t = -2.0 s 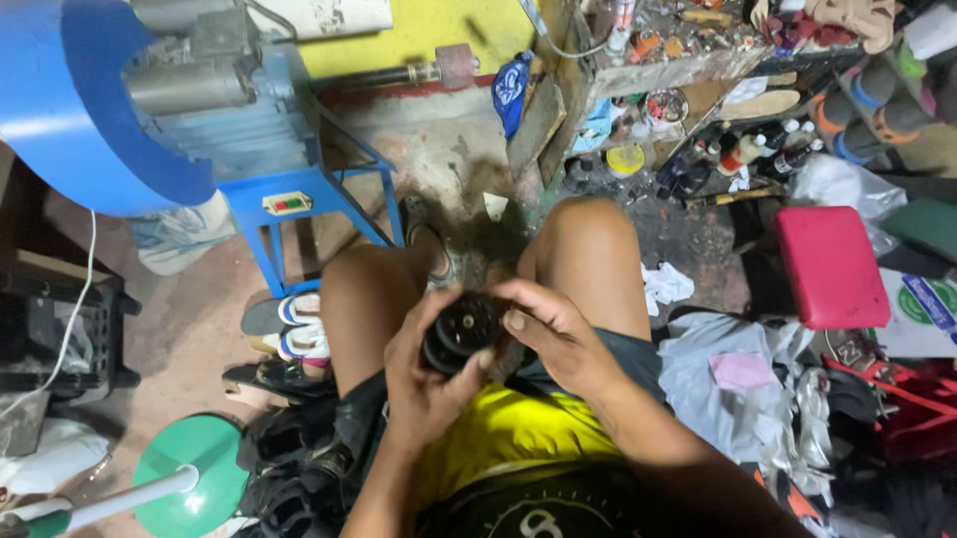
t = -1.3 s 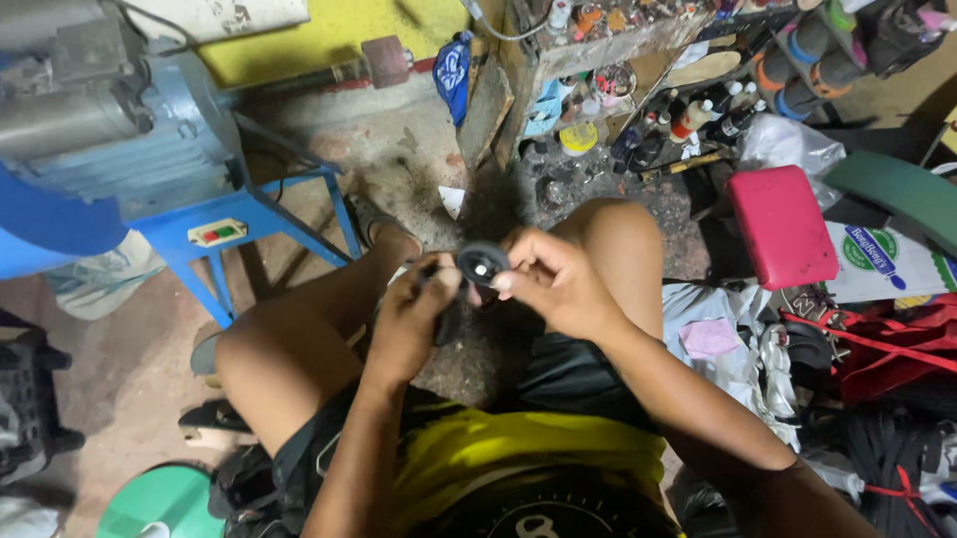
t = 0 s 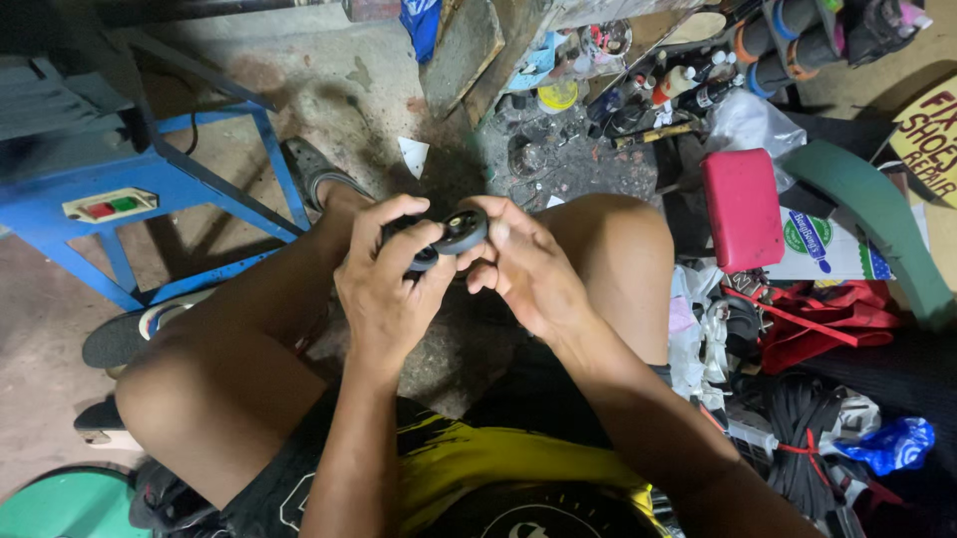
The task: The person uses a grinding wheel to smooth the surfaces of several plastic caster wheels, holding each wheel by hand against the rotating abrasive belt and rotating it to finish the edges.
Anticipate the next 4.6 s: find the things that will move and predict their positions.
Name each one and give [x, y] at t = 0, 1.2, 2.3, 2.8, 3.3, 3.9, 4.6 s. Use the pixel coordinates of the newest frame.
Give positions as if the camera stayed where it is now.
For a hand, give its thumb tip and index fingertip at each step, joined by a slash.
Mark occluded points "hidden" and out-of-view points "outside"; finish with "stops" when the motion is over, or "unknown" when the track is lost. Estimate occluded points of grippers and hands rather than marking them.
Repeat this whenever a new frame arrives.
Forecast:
black plastic caster wheel: [461, 230] [463, 219] [515, 205] [496, 240] [446, 246] [411, 124] [378, 83]
bunch of black caster wheels: [410, 245] [327, 299] [140, 396] [143, 277] [161, 249] [251, 211] [353, 127]
left hand: [444, 244]/[433, 230] [279, 270]/[317, 240] [80, 396]/[93, 380] [92, 244]/[98, 229] [104, 219]/[127, 216] [279, 183]/[266, 148] [380, 94]/[344, 86]
right hand: [501, 228]/[468, 216] [508, 231]/[455, 197] [569, 195]/[483, 179] [539, 231]/[467, 215] [486, 243]/[424, 218] [440, 143]/[408, 100] [397, 100]/[397, 97]

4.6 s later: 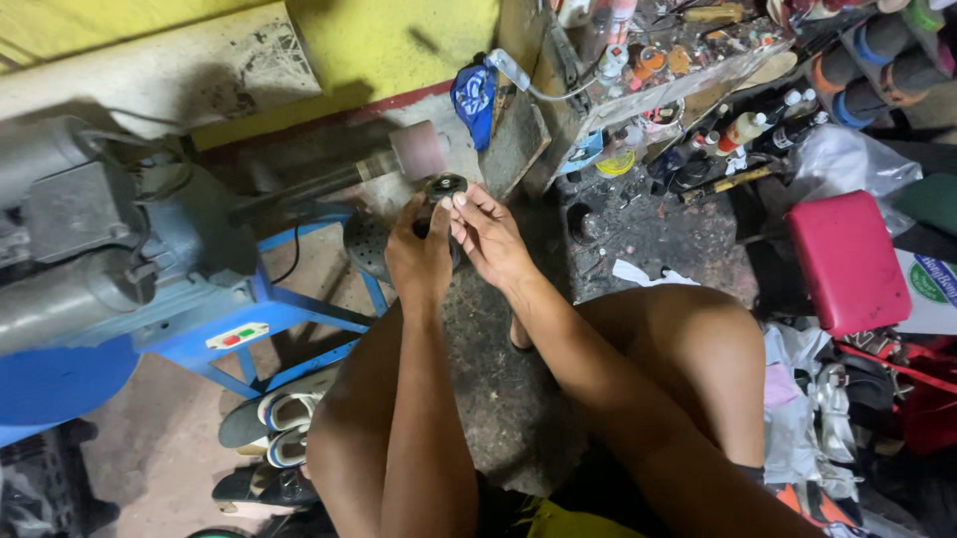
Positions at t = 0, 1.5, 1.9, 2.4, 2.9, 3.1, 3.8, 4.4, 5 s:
right hand: [462, 197]/[462, 195] [457, 192]/[445, 185] [453, 189]/[442, 183] [450, 183]/[439, 180] [452, 184]/[439, 176] [451, 186]/[438, 177] stops

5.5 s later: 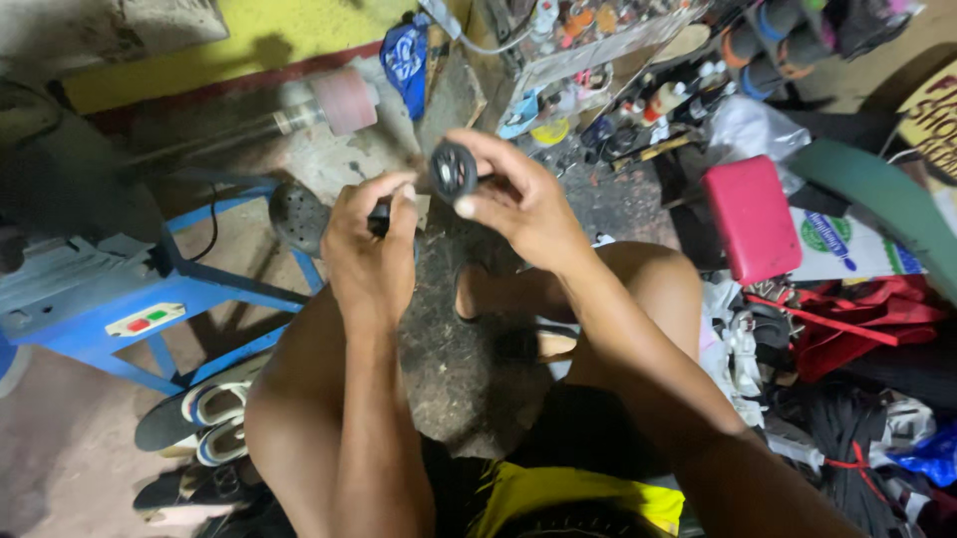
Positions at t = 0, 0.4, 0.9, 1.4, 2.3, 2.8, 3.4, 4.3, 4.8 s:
black plastic caster wheel: [453, 170] [441, 211] [443, 218] [478, 209] [459, 217] [468, 206] [460, 200] [356, 191] [374, 213]
black plastic caster wheel: hidden hidden hidden hidden hidden hidden hidden [451, 202] [427, 189]
bunch of black caster wheels: [381, 218] [395, 248] [395, 243] [406, 264] [405, 240] [406, 263] [456, 274] [388, 255] [391, 260]
left hand: [405, 195]/[401, 173] [430, 221]/[419, 200] [426, 212]/[423, 210] [395, 202]/[406, 219] [443, 220]/[437, 210] [399, 199]/[409, 215] [467, 211]/[471, 199] [319, 196]/[370, 186] [343, 223]/[384, 210]
right hand: [461, 208]/[458, 141] [454, 247]/[437, 181] [451, 253]/[433, 189] [509, 208]/[458, 190] [481, 185]/[456, 216] [497, 178]/[450, 203] [474, 186]/[471, 207] [483, 186]/[468, 197] [464, 183]/[432, 183]

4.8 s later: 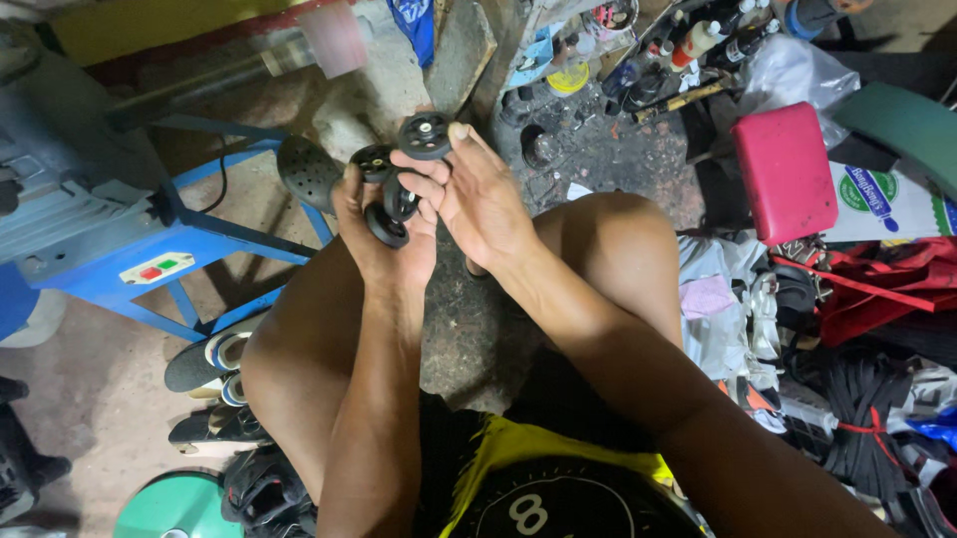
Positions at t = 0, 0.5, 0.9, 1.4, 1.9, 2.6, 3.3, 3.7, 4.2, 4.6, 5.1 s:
black plastic caster wheel: [372, 160] [339, 168] hidden hidden hidden hidden hidden hidden hidden hidden hidden
black plastic caster wheel: [425, 134] [423, 116] [387, 111] [369, 106] [365, 107] [366, 109] [363, 106] [363, 100] stops
bunch of black caster wheels: [390, 209] [365, 209] [352, 172] [344, 155] [344, 151] stops
left hand: [342, 169]/[383, 157] [331, 166]/[335, 143] [348, 143]/[350, 133] [369, 131]/[351, 129] [369, 120]/[349, 119] [369, 120]/[353, 121] [368, 112]/[350, 115] [366, 112]/[348, 112] [369, 114]/[351, 112] [368, 110]/[347, 112] [364, 112]/[334, 106]
right hand: [462, 128]/[430, 128] [453, 111]/[430, 114] [412, 109]/[398, 119] [393, 100]/[377, 110] [390, 106]/[379, 109] [389, 101]/[380, 107] [388, 99]/[379, 106] [387, 99]/[371, 102] [390, 100]/[370, 104] [392, 101]/[377, 104] [383, 96]/[369, 102]

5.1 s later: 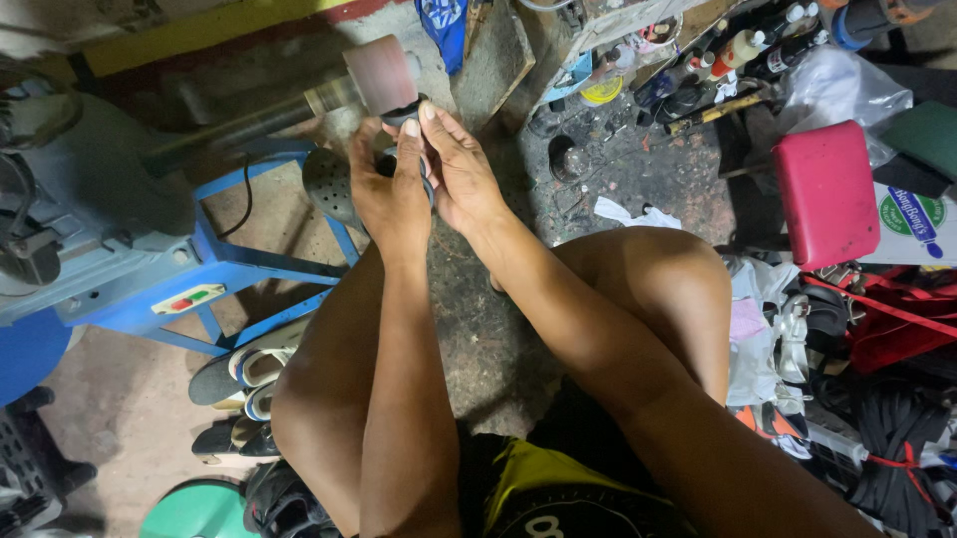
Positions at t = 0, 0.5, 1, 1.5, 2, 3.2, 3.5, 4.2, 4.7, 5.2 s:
black plastic caster wheel: [402, 114] [406, 112] [399, 113] [402, 113] [446, 123] [465, 163] [512, 125] [501, 167] [485, 173] [485, 161]
bunch of black caster wheels: [389, 164] [391, 168] [387, 166] [388, 167] [404, 185] [416, 184] [427, 190] [440, 202] [427, 198] [409, 195]
left hand: [411, 129]/[377, 120] [414, 132]/[390, 123] [406, 132]/[384, 125] [411, 128]/[386, 121] [427, 151]/[408, 144] [446, 165]/[442, 159] [448, 174]/[437, 167] [481, 181]/[470, 155] [456, 182]/[453, 180] [427, 182]/[435, 157]
right hand: [429, 110]/[414, 115] [433, 115]/[412, 113] [426, 112]/[409, 113] [432, 112]/[411, 108] [459, 138]/[455, 108] [467, 197]/[466, 119] [549, 127]/[504, 92] [528, 131]/[488, 149] [508, 134]/[476, 168] [513, 128]/[469, 163]

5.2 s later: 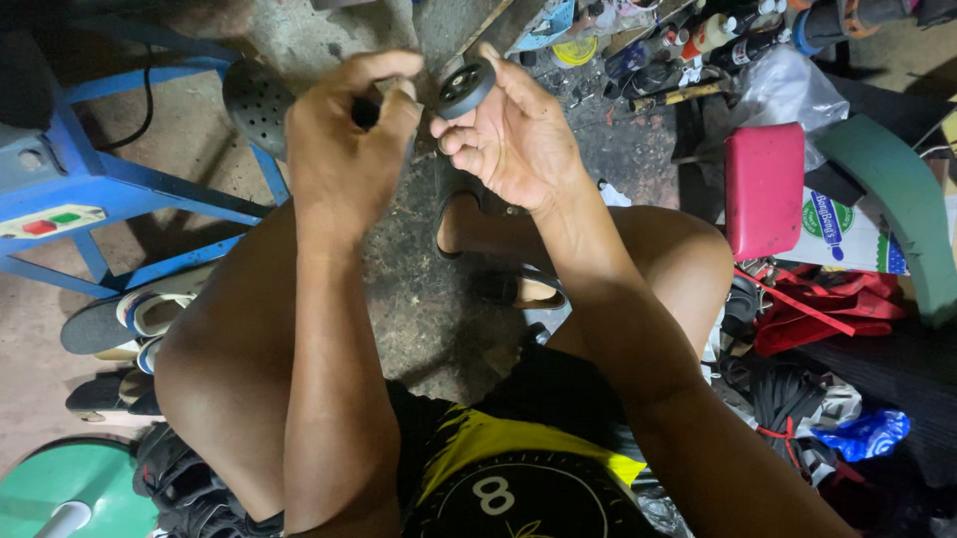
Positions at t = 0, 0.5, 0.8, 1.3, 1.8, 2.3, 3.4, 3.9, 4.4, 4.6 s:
black plastic caster wheel: [464, 88] [461, 106] [434, 75] [384, 43] [373, 31] [372, 25] [412, 74] [415, 89] [447, 79] [452, 83]
bunch of black caster wheels: [368, 111] [385, 119] [348, 96] [345, 106] [335, 86] [334, 85] [365, 96] [368, 94] [396, 114] [394, 113]
left hand: [393, 98]/[406, 68] [431, 102]/[432, 88] [380, 75]/[383, 84] [385, 63]/[349, 39] [366, 43]/[331, 27] [368, 39]/[335, 25] [399, 80]/[389, 62] [391, 83]/[385, 84] [427, 97]/[418, 57] [437, 103]/[427, 69]
right hand: [502, 54]/[444, 87] [491, 62]/[440, 98] [479, 55]/[425, 71] [426, 49]/[402, 52] [418, 33]/[385, 35] [411, 26]/[374, 28] [420, 114]/[417, 41] [429, 131]/[420, 43] [474, 71]/[440, 36] [485, 61]/[442, 50]

